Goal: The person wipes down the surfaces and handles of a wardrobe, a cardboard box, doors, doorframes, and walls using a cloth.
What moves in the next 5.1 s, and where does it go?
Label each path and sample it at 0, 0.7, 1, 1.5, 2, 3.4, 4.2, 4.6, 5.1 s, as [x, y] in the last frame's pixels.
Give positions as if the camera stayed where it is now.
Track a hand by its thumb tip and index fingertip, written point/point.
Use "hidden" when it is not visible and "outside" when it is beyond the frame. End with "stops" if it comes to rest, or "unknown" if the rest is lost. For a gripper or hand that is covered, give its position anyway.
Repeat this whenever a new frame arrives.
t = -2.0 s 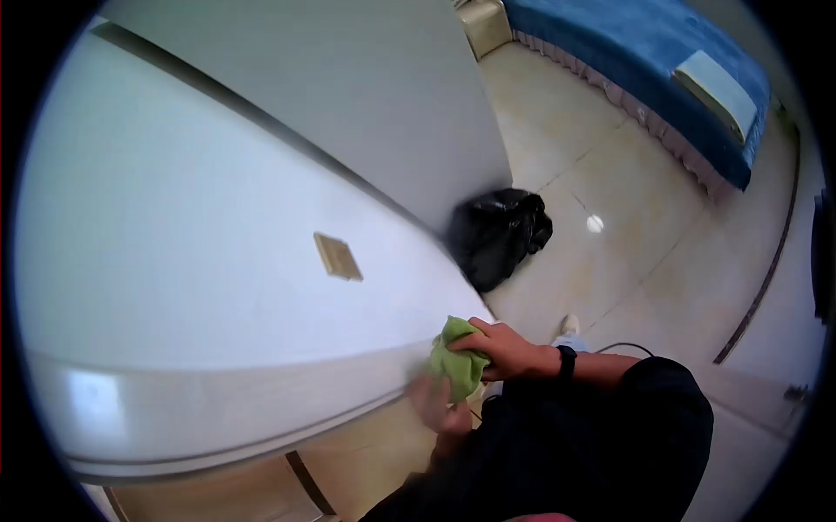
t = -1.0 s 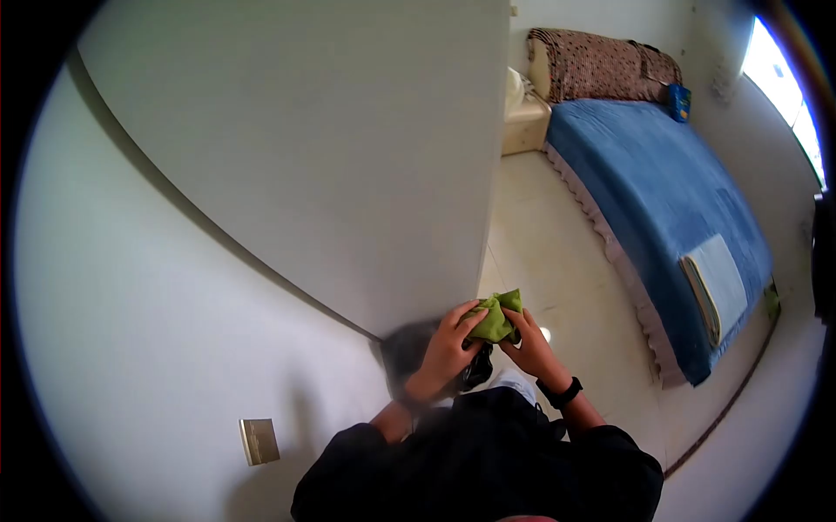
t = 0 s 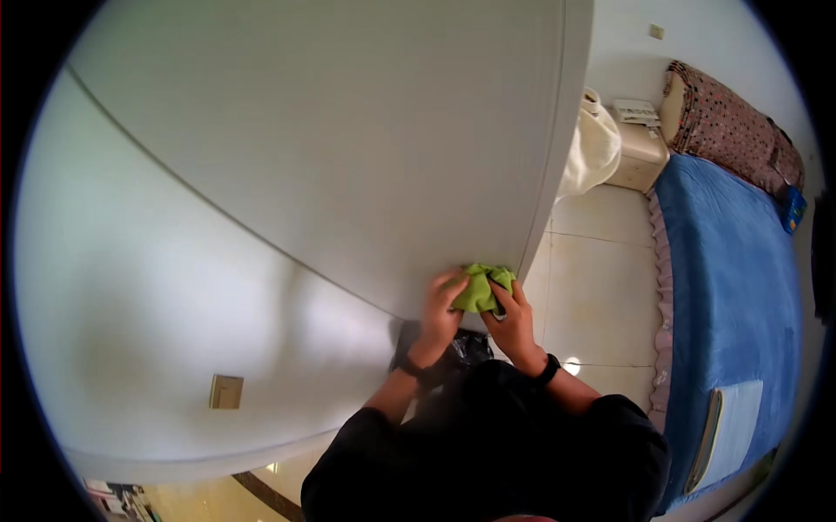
green cleaning cloth: [483, 287] [472, 278] [413, 298] [217, 410] [199, 374] [267, 405] [412, 278] [422, 280] [511, 271]
left hand: [462, 297]/[467, 278] [450, 287]/[462, 269] [400, 314]/[398, 292] [226, 425]/[207, 418] [203, 391]/[187, 383] [272, 420]/[261, 409] [394, 300]/[395, 289] [404, 287]/[412, 275] [508, 273]/[510, 268]
right hand: [484, 308]/[488, 280] [469, 295]/[480, 267] [421, 317]/[419, 290] [239, 419]/[212, 398] [220, 379]/[199, 363] [278, 405]/[264, 392] [423, 283]/[425, 261] [425, 296]/[430, 270] [505, 300]/[526, 261]

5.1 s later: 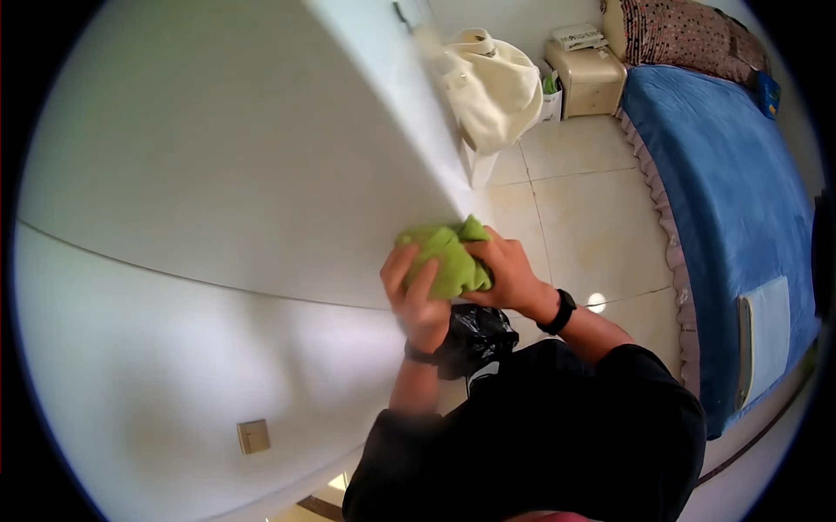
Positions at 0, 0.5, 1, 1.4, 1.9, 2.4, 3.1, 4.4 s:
green cleaning cloth: [445, 258] [492, 261] [498, 257] [485, 152] [465, 51] [446, 52] [439, 29] [450, 13]
left hand: [442, 262]/[436, 259] [486, 278]/[496, 265] [496, 270]/[498, 259] [496, 202]/[487, 186] [478, 65]/[466, 49] [460, 66]/[446, 51] [445, 41]/[440, 27] [455, 19]/[454, 9]
right hand: [454, 288]/[459, 243] [502, 271]/[487, 246] [504, 245]/[484, 242] [492, 174]/[470, 169] [473, 60]/[457, 42] [449, 56]/[438, 47] [441, 37]/[428, 26] [455, 18]/[442, 8]

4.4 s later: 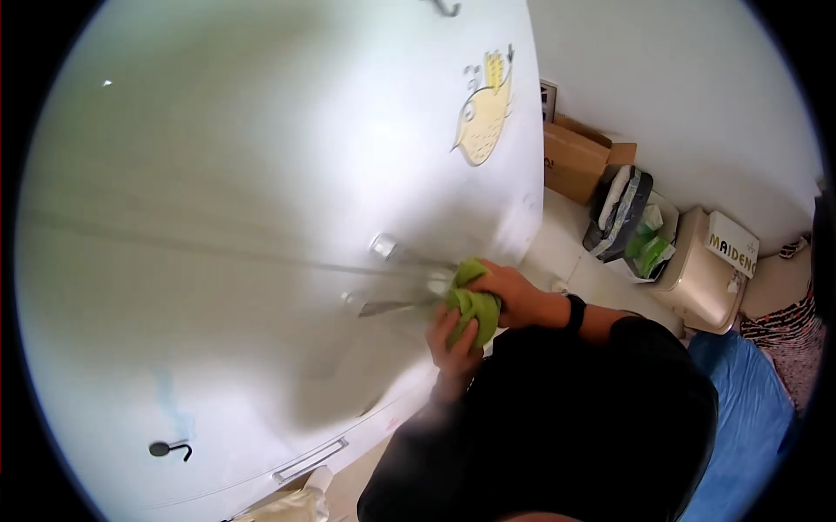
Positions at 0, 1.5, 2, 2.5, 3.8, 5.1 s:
green cleaning cloth: [472, 307] [501, 198] [573, 252] [686, 314] [742, 295] [756, 370]
white MAIDENG cardboard box: [733, 243] [733, 243] [733, 243] [733, 243] [732, 247] [750, 366]
left hand: [466, 326]/[473, 321] [508, 204]/[509, 194] [567, 264]/[553, 253] [675, 317]/[668, 303] [732, 251]/[723, 249] [747, 387]/[737, 378]
right hand: [475, 316]/[464, 290] [503, 208]/[493, 187] [581, 268]/[575, 245] [694, 338]/[692, 313] [741, 310]/[746, 297] [751, 380]/[757, 372]

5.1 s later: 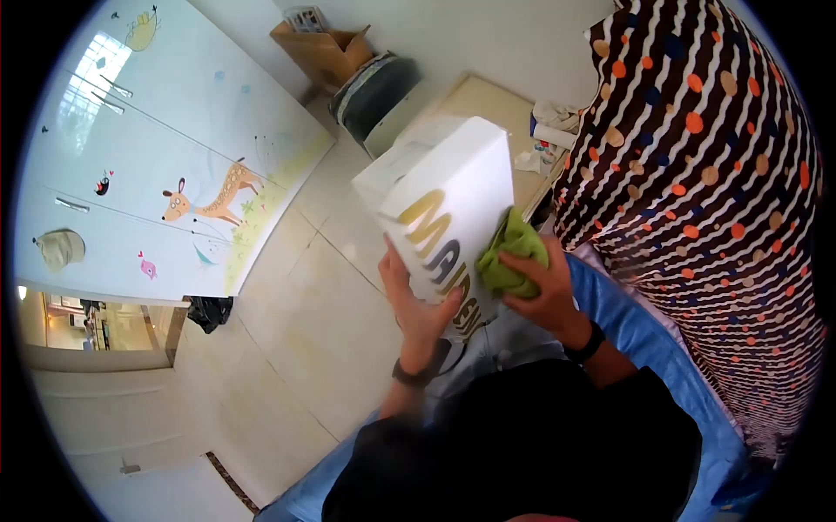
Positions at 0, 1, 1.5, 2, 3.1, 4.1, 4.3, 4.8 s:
green cleaning cloth: [512, 254] [516, 219] [476, 311] [533, 232] [536, 257] [510, 280] [514, 263] [530, 308]
white MAIDENG cardboard box: [444, 215] [478, 228] [459, 218] [439, 250] [434, 254] [462, 287] [476, 296] [473, 289]
left hand: [462, 287]/[398, 240] [477, 266]/[424, 218] [445, 257]/[406, 218] [408, 280]/[419, 254] [402, 297]/[433, 283] [424, 296]/[440, 288] [448, 311]/[457, 291] [451, 298]/[454, 285]
right hand: [510, 291]/[503, 254] [511, 250]/[506, 213] [486, 338]/[466, 316] [535, 256]/[532, 216] [550, 271]/[536, 241] [513, 315]/[500, 281] [516, 296]/[503, 260] [530, 338]/[526, 305]

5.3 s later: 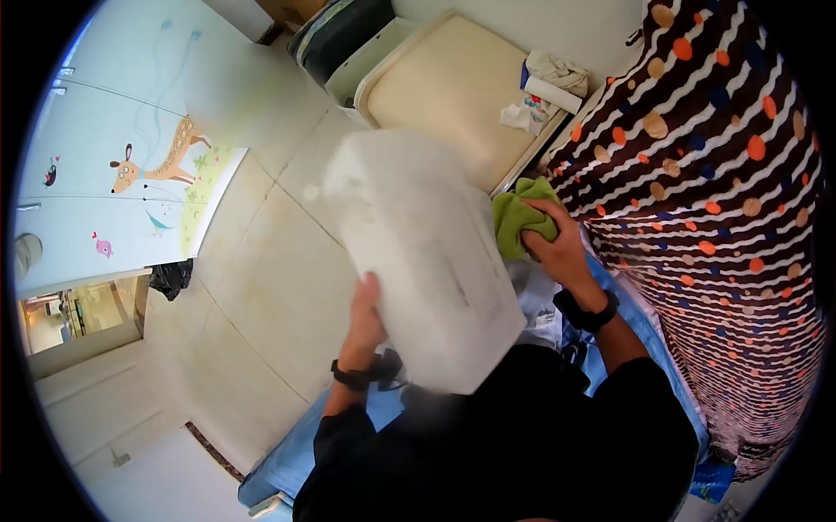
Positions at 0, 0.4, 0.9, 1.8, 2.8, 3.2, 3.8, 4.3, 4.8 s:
green cleaning cloth: [522, 215] [525, 213] [508, 153] [464, 110] [461, 118] [405, 79] [462, 118] [452, 118] [391, 80]
white MAIDENG cardboard box: [425, 258] [364, 46] [511, 30] [517, 46] stops
left hand: [366, 272]/[389, 257] [374, 65]/[325, 45] [501, 54]/[525, 40] [449, 122]/[459, 93] [447, 132]/[452, 122] [392, 90]/[398, 80] [451, 128]/[451, 120] [437, 130]/[440, 126] [382, 94]/[386, 75]
right hand: [526, 235]/[523, 204] [527, 232]/[526, 202] [511, 169]/[510, 146] [459, 126]/[467, 96] [454, 132]/[457, 116] [402, 92]/[404, 77] [453, 127]/[457, 111] [443, 135]/[444, 121] [385, 86]/[387, 70]

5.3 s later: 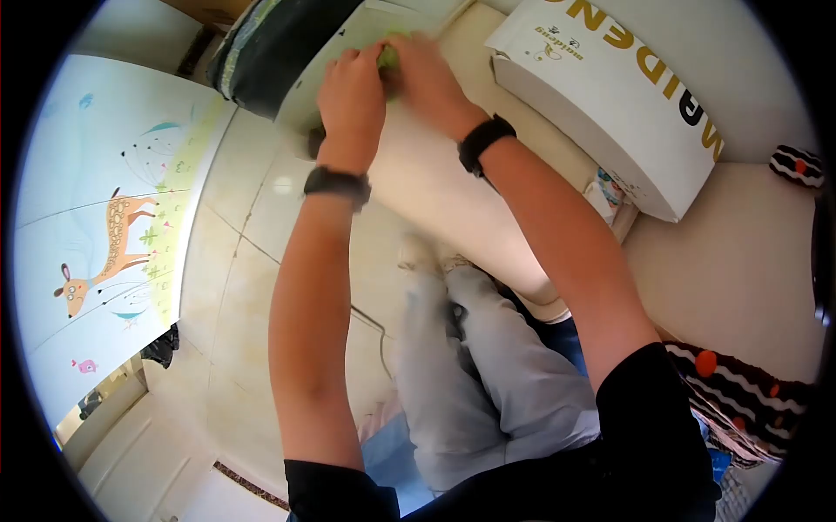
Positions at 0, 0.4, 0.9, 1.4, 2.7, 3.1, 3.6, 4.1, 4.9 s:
green cleaning cloth: [389, 60] [405, 124] hidden hidden hidden [750, 468] [703, 448] [682, 362] hidden
left hand: [379, 77]/[377, 50] [394, 154]/[391, 131] unknown
right hand: [386, 74]/[383, 51] [409, 145]/[405, 139] unknown

